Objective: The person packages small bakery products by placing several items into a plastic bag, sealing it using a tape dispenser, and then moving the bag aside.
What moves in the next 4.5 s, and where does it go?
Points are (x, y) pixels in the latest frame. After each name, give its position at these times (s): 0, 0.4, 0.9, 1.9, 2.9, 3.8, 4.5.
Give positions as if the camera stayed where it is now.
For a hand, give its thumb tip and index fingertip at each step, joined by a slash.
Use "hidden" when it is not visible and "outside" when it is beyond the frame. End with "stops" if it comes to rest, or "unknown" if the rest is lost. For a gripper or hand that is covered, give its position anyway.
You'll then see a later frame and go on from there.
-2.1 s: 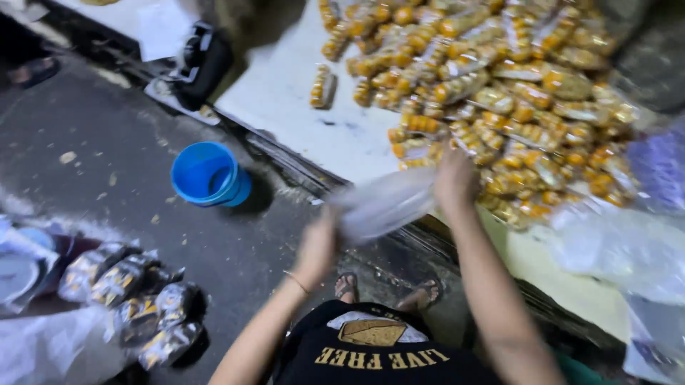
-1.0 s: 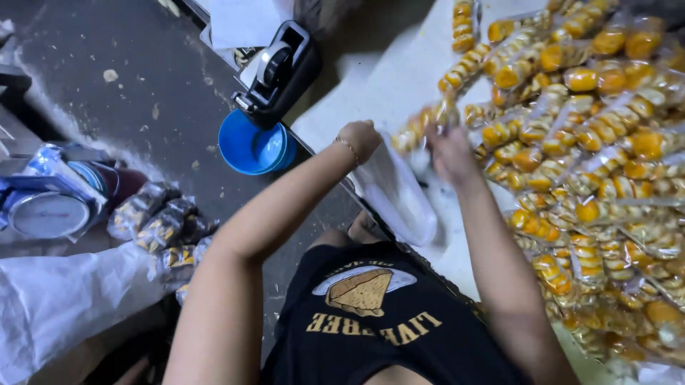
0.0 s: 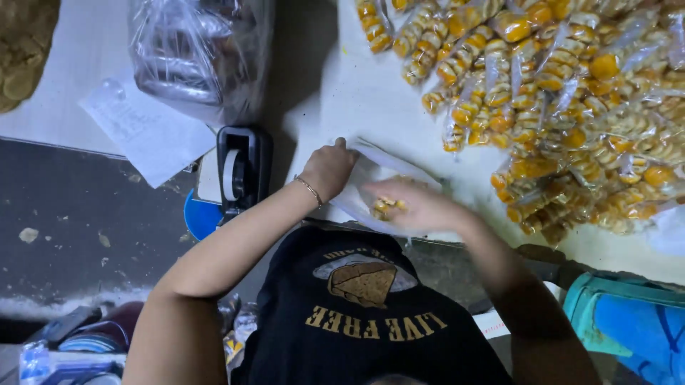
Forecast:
translucent plastic bag: (385, 187) (386, 189) (383, 188) (388, 186) (392, 178) (408, 206) (407, 195)
wrapped pack of yellow pastries: (387, 206) (379, 187) (379, 187) (379, 187) hidden hidden hidden
wrapped pack of yellow pastries: (457, 128) (458, 152) (395, 190) (395, 190) hidden hidden hidden
wrapped pack of yellow pastries: hidden hidden (491, 130) (417, 147) (358, 158) hidden hidden
wrapped pack of yellow pastries: (441, 97) (441, 97) (441, 97) (441, 97) (441, 97) (457, 100) hidden
left hand: (336, 168)/(352, 160) (343, 168)/(349, 161) (336, 159)/(348, 155) (345, 148)/(353, 145) (334, 140)/(348, 131) (375, 181)/(383, 165) (369, 179)/(393, 151)
right hand: (397, 201)/(377, 187) (446, 167)/(469, 155) (424, 154)/(412, 144) (417, 150)/(421, 126) (354, 173)/(353, 170) (454, 108)/(446, 92) (486, 119)/(491, 90)

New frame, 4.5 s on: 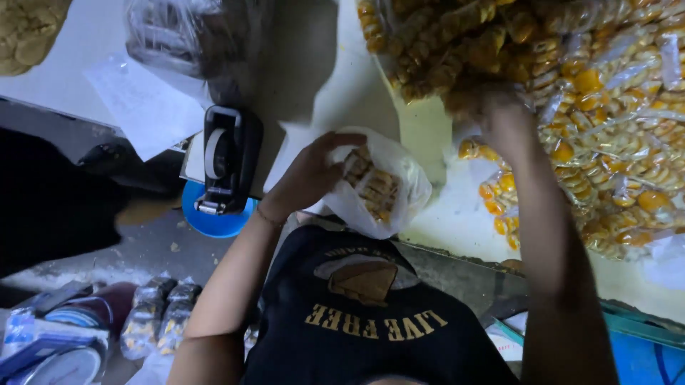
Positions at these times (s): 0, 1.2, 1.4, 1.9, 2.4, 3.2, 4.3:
translucent plastic bag: (375, 184) (394, 187) (383, 190) (390, 186) (382, 196) (395, 200) (393, 207)
wrapped pack of yellow pastries: hidden (486, 149) (486, 149) (486, 149) (486, 149) (451, 179) (406, 207)
left hand: (339, 164)/(365, 140) (343, 181)/(370, 153) (332, 186)/(361, 160) (343, 177)/(372, 147) (350, 180)/(378, 153) (357, 196)/(379, 166) (349, 207)/(379, 165)
right hand: (472, 125)/(478, 97) (370, 203)/(364, 197) (433, 160)/(426, 156) (373, 183)/(368, 166) (472, 110)/(473, 98) (449, 170)/(444, 153) (430, 151)/(427, 130)

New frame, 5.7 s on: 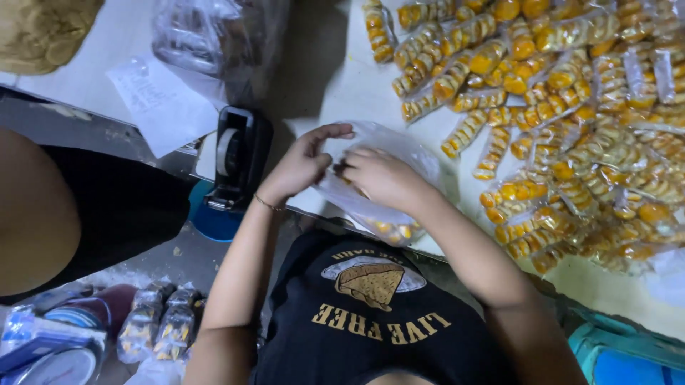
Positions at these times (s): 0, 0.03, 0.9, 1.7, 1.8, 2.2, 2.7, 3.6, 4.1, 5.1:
translucent plastic bag: (382, 182) (383, 180) (404, 189) (428, 198) (428, 189) (426, 198) (428, 199) (431, 198) (413, 188) (416, 188)
wrapped pack of yellow pastries: (463, 133) (463, 133) (481, 121) (447, 204) hidden hidden hidden hidden hidden hidden
wrapped pack of yellow pastries: (492, 153) (492, 153) hidden (515, 146) (498, 183) (428, 200) hidden hidden hidden hidden
wrapped pack of yellow pastries: hidden hidden hidden hidden hidden (503, 194) (422, 211) hidden hidden hidden
wrapped pack of yellow pastries: hidden hidden hidden hidden hidden hidden hidden (621, 196) (418, 189) hidden
left hand: (323, 163)/(351, 130) (325, 167)/(355, 131) (369, 168)/(394, 146) (375, 183)/(412, 169) (378, 179)/(414, 158) (374, 184)/(415, 162) (375, 186)/(420, 166) (377, 182)/(422, 159) (374, 177)/(418, 145) (367, 171)/(411, 134)
right hand: (346, 184)/(349, 180) (350, 188)/(354, 183) (478, 136)/(485, 124) (512, 148)/(524, 126) (529, 195)/(530, 151) (516, 215)/(514, 177) (436, 199)/(428, 196) (579, 198)/(583, 173) (458, 186)/(449, 170) (389, 201)/(388, 206)

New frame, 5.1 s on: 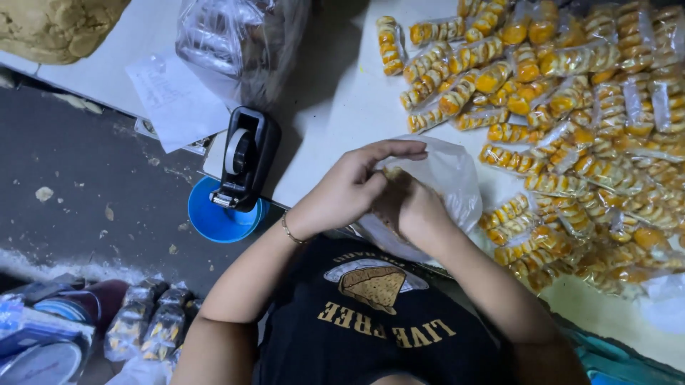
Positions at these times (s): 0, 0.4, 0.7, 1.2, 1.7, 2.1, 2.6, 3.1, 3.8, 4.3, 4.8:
translucent plastic bag: (420, 198) (410, 204) (431, 208) (417, 196) (408, 193) (428, 206) (452, 210) (412, 190) (404, 196) (413, 198) (417, 204)
left hand: (375, 177)/(420, 144) (384, 139)/(423, 145) (420, 96)/(461, 125) (372, 183)/(353, 186) (384, 179)/(367, 189) (391, 191)/(372, 192) (464, 241)/(445, 224) (380, 175)/(377, 174) (377, 176)/(365, 178) (407, 173)/(404, 168) (426, 171)/(419, 183)
right hand: (392, 211)/(391, 215) (445, 257)/(437, 218) (437, 289)/(443, 292) (485, 194)/(488, 195) (495, 176)/(485, 169) (458, 215)/(468, 173) (479, 251)/(468, 203) (438, 194)/(441, 187) (460, 188)/(443, 194) (442, 182)/(442, 184) (426, 212)/(437, 185)

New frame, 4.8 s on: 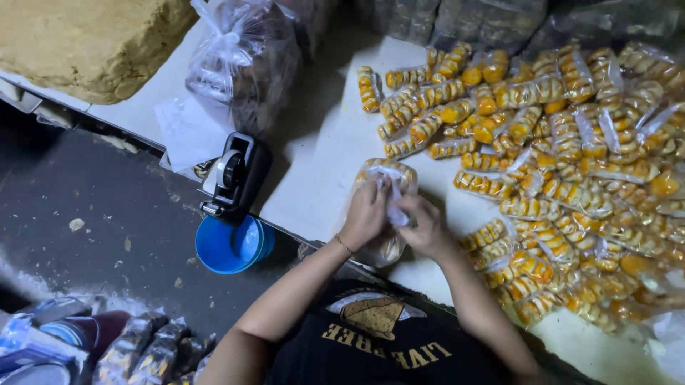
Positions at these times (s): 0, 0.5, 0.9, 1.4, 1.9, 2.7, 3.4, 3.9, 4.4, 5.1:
translucent plastic bag: (382, 212) (384, 212) (377, 209) (378, 216) (385, 212) (384, 217) (378, 213) (377, 215) (388, 229) (396, 236)
left hand: (386, 179)/(384, 193) (394, 197)/(387, 198) (393, 190)/(384, 197) (375, 197)/(369, 198) (403, 224)/(402, 222) (391, 219)/(380, 218) (390, 185)/(388, 186) (375, 189)/(367, 195) (381, 221)/(372, 224) (401, 239)/(399, 248)
right hand: (391, 220)/(398, 193) (394, 179)/(392, 192) (393, 205)/(387, 203) (393, 230)/(397, 217) (418, 208)/(415, 184) (404, 212)/(399, 212) (388, 232)/(381, 240) (389, 223)/(382, 237) (401, 238)/(393, 222) (413, 246)/(412, 230)

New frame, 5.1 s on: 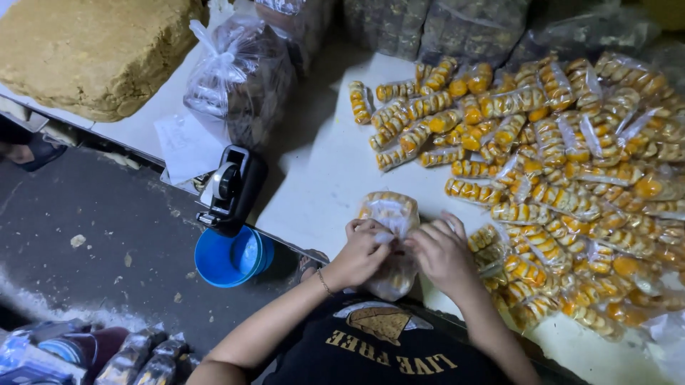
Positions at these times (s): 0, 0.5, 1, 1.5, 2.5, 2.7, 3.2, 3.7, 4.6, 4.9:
translucent plastic bag: (387, 244) (378, 241) (379, 239) (384, 239) (326, 58) stops
translucent plastic bag: hidden hidden hidden hidden outside outside outside (591, 259) (490, 206) (431, 243)
left hand: (390, 246)/(390, 255) (389, 236)/(386, 240) (367, 102)/(362, 81) (397, 117)/(407, 101) (465, 267)/(479, 272) (640, 336)/(654, 325) (670, 313)/(655, 300) (451, 240)/(439, 239) (411, 214)/(414, 207) (386, 231)/(392, 217)
right hand: (403, 253)/(402, 237) (400, 246)/(394, 234) (382, 251)/(394, 241) (395, 214)/(400, 212) (469, 359)/(470, 352) outside (673, 322)/(681, 327) (492, 264)/(504, 253) (417, 232)/(416, 192) (421, 205)/(417, 198)

